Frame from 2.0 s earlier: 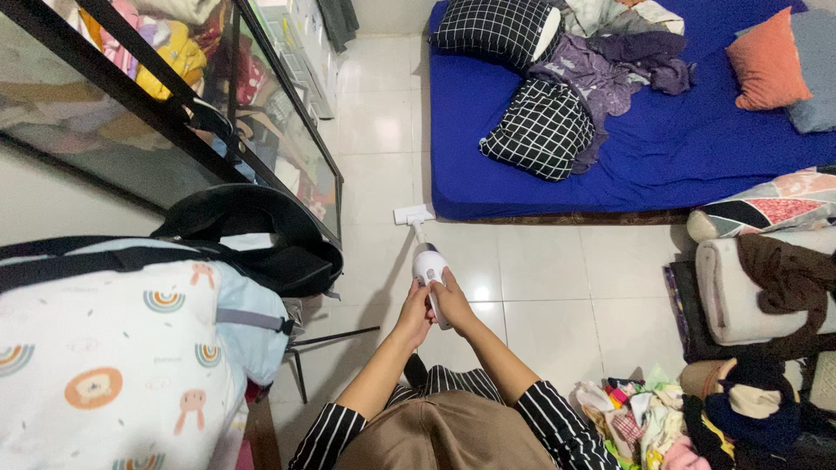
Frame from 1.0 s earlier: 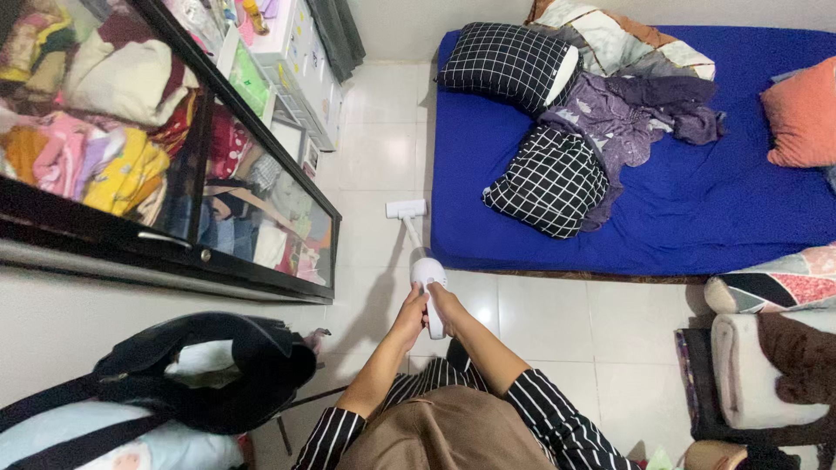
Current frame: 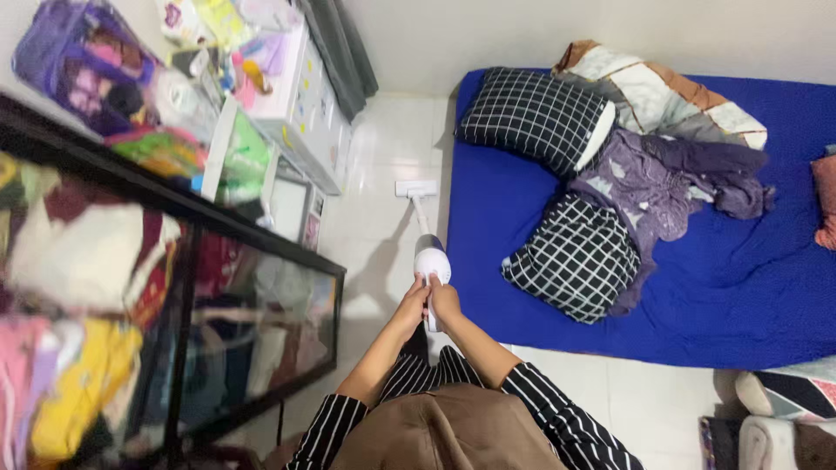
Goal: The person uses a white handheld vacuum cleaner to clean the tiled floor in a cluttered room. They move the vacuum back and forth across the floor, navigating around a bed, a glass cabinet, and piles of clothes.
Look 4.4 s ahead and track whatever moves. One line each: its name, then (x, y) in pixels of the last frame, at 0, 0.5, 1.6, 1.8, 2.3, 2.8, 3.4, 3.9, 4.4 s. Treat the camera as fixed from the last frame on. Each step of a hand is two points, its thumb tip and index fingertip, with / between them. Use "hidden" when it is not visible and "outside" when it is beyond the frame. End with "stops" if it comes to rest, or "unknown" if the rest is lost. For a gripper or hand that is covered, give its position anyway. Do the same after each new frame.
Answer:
white handheld stick vacuum cleaner: (430, 256) (397, 166) (429, 270) (442, 293) (448, 278) (420, 186) (403, 149) (425, 198) (459, 265)
left hand: (426, 288)/(422, 273) (386, 197)/(385, 188) (417, 306)/(417, 290) (429, 321)/(439, 325) (443, 304)/(448, 295) (412, 216)/(410, 206) (396, 178)/(396, 173) (418, 228)/(415, 219) (460, 287)/(466, 282)
right hand: (433, 273)/(425, 294) (392, 192)/(387, 204) (424, 298)/(419, 313) (435, 322)/(429, 338) (449, 305)/(446, 316) (419, 213)/(416, 223) (400, 172)/(398, 185) (425, 223)/(418, 231) (467, 286)/(459, 297)

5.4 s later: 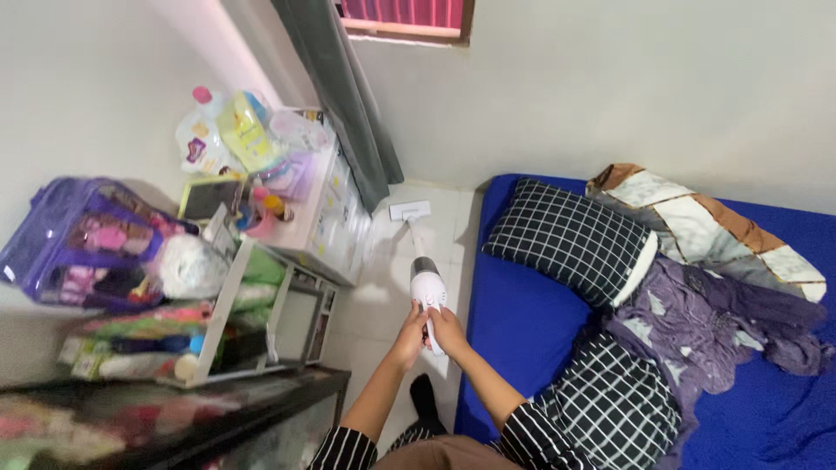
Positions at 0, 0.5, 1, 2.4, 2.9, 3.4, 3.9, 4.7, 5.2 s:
white handheld stick vacuum cleaner: (426, 277) (421, 270) (480, 387) (434, 384) (497, 463) outside (464, 428) outside outside
left hand: (424, 313)/(417, 301) (421, 310)/(413, 296) (494, 422)/(477, 404) (458, 419)/(451, 405) outside outside (467, 465)/(459, 440) outside outside
right hand: (431, 309)/(425, 317) (427, 305)/(421, 313) (502, 422)/(495, 433) (443, 403)/(461, 416) outside outside (486, 461)/outside outside outside

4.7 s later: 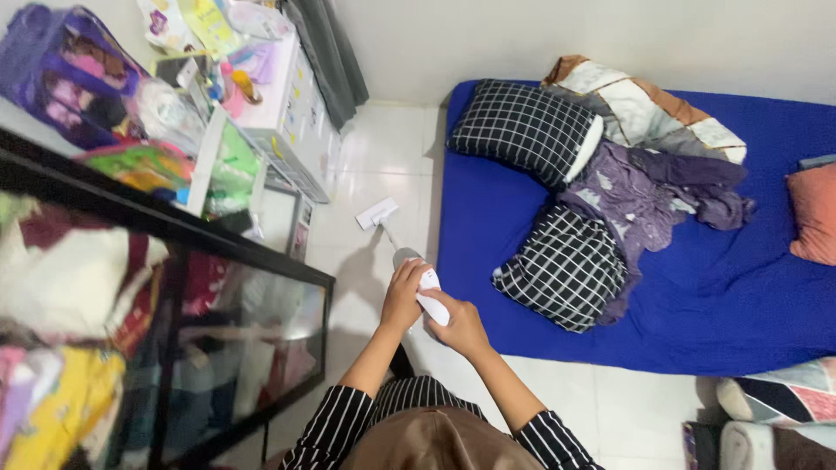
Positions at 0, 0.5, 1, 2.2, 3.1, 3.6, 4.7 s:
white handheld stick vacuum cleaner: (409, 264) (494, 381) (478, 382) (404, 309) (475, 436) (433, 463) outside
left hand: (423, 292)/(428, 266) (516, 401)/(519, 372) (502, 398)/(497, 372) (422, 334)/(415, 304) (500, 452)/(498, 420) outside/(457, 445) outside
right hand: (429, 322)/(423, 293) (541, 447)/(525, 418) (519, 445)/(505, 419) (437, 363)/(421, 344) outside outside outside

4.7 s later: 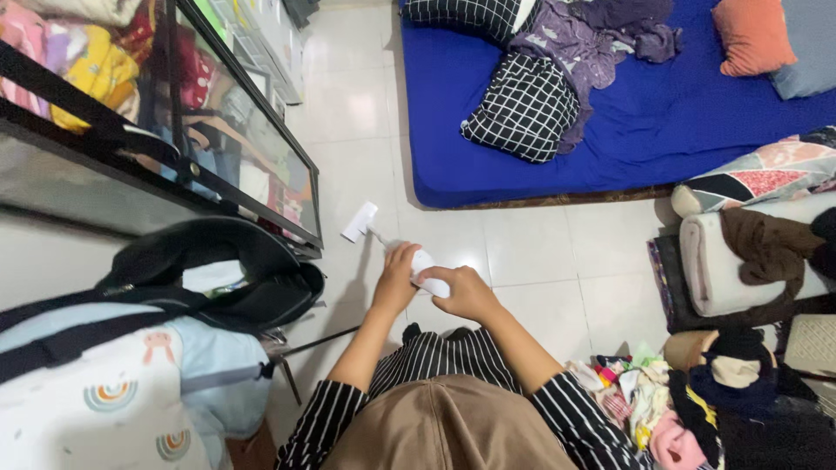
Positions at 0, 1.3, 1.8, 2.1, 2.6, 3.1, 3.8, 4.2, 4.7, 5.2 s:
white handheld stick vacuum cleaner: (402, 255) (440, 374) (405, 330) (446, 354) (508, 398) (458, 348) (451, 363) outside (493, 450) (493, 331)
left hand: (422, 276)/(417, 246) (464, 398)/(466, 366) (430, 351)/(428, 323) (477, 380)/(472, 349) (534, 436)/(545, 401) (469, 382)/(484, 355) (457, 398)/(467, 370) outside outside/(510, 458) (479, 361)/(503, 345)
right hand: (438, 297)/(420, 279) (495, 441)/(479, 421) (453, 388)/(437, 370) (496, 418)/(481, 399) outside/(547, 446) (485, 421)/(478, 398) (467, 442)/(460, 420) outside outside (491, 407)/(494, 380)

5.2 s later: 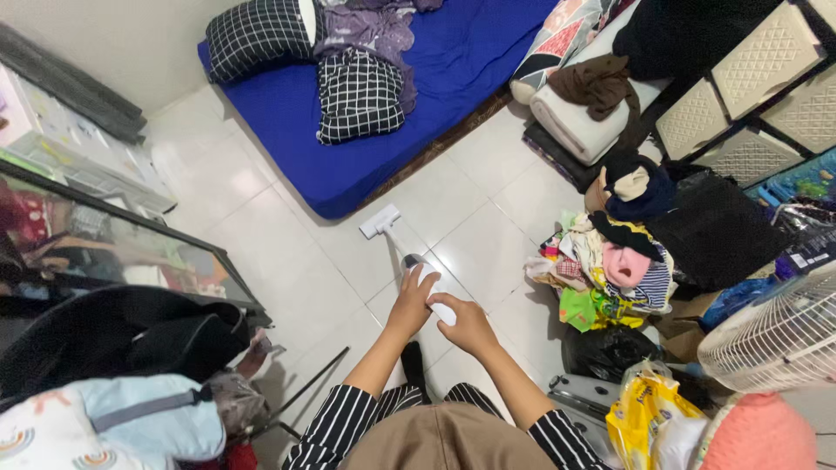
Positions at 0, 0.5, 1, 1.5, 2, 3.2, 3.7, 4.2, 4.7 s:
white handheld stick vacuum cleaner: (415, 266) (431, 288) (491, 379) (496, 367) (459, 246) (516, 322) (516, 306) (474, 194) (463, 168)
left hand: (429, 301)/(437, 275) (442, 324)/(451, 297) (505, 408)/(515, 380) (505, 399)/(518, 372) (460, 283)/(474, 259) (513, 357)/(531, 333) (511, 344)/(529, 319) (466, 236)/(486, 210) (456, 212)/(473, 187)
right hand: (442, 323)/(430, 300) (459, 351)/(447, 328) (525, 452)/(513, 422) (519, 437)/(510, 409) (475, 302)/(466, 279) (530, 387)/(525, 361) (525, 369)/(522, 345) (476, 241)/(474, 223) (465, 216)/(459, 198)

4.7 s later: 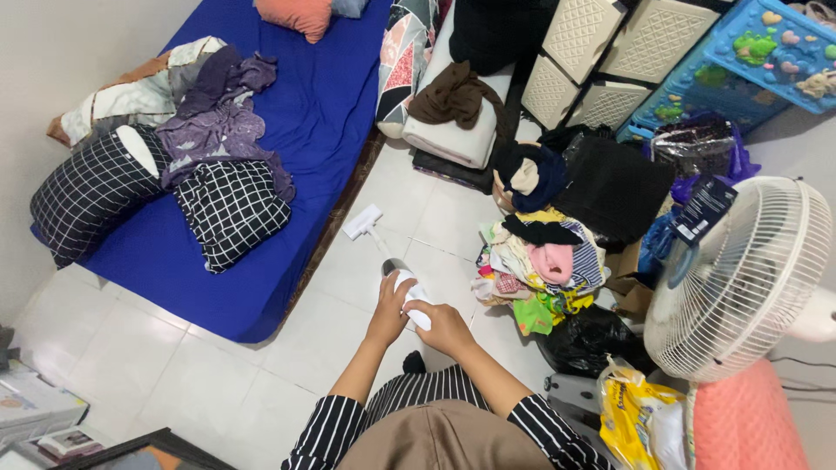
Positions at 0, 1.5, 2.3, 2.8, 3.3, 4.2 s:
white handheld stick vacuum cleaner: (396, 272) (438, 293) (387, 230) (441, 310) (470, 372) (420, 250)
left hand: (408, 310)/(413, 281) (449, 334)/(463, 306) (393, 276)/(405, 247) (448, 355)/(462, 327) (473, 412)/(492, 388) (413, 292)/(437, 270)
right hand: (419, 325)/(405, 309) (459, 353)/(452, 331) (400, 286)/(390, 266) (450, 381)/(445, 356) (474, 449)/(471, 420) (410, 307)/(412, 283)

